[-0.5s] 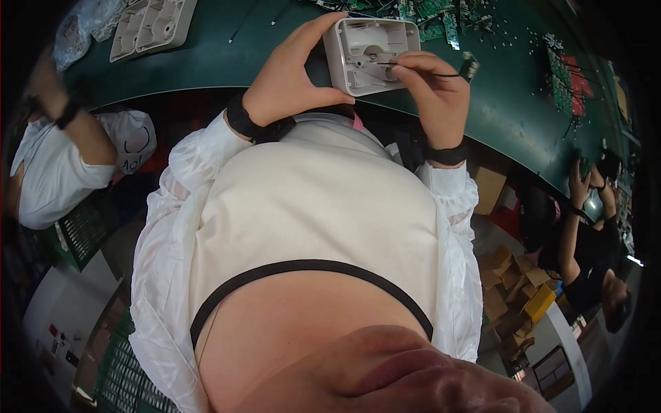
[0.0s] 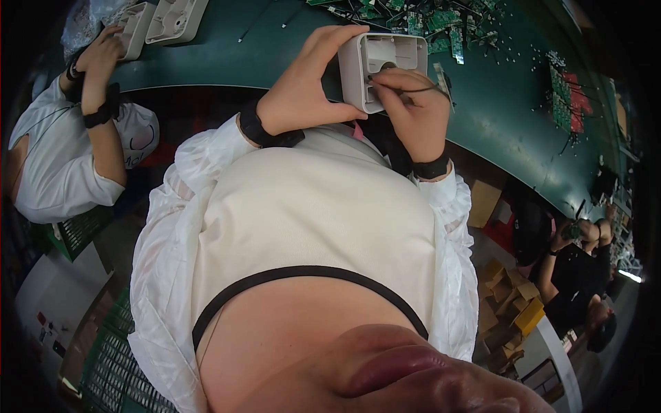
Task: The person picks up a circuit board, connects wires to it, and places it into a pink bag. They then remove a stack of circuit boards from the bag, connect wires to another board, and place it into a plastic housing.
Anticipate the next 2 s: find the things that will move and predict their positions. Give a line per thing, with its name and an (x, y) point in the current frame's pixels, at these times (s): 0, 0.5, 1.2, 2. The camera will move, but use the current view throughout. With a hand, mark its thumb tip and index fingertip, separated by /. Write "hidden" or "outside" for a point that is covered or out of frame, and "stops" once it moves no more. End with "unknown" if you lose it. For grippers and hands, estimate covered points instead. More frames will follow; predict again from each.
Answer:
small green circuit board with black wire: (443, 83) (444, 91) (427, 92) (375, 104)
left hand: (361, 113)/(369, 32) (354, 111)/(365, 34) (356, 110)/(360, 31) (350, 106)/(345, 30)
right hand: (382, 87)/(379, 77) (414, 122)/(408, 101) (428, 106)/(433, 84) (388, 116)/(377, 95)

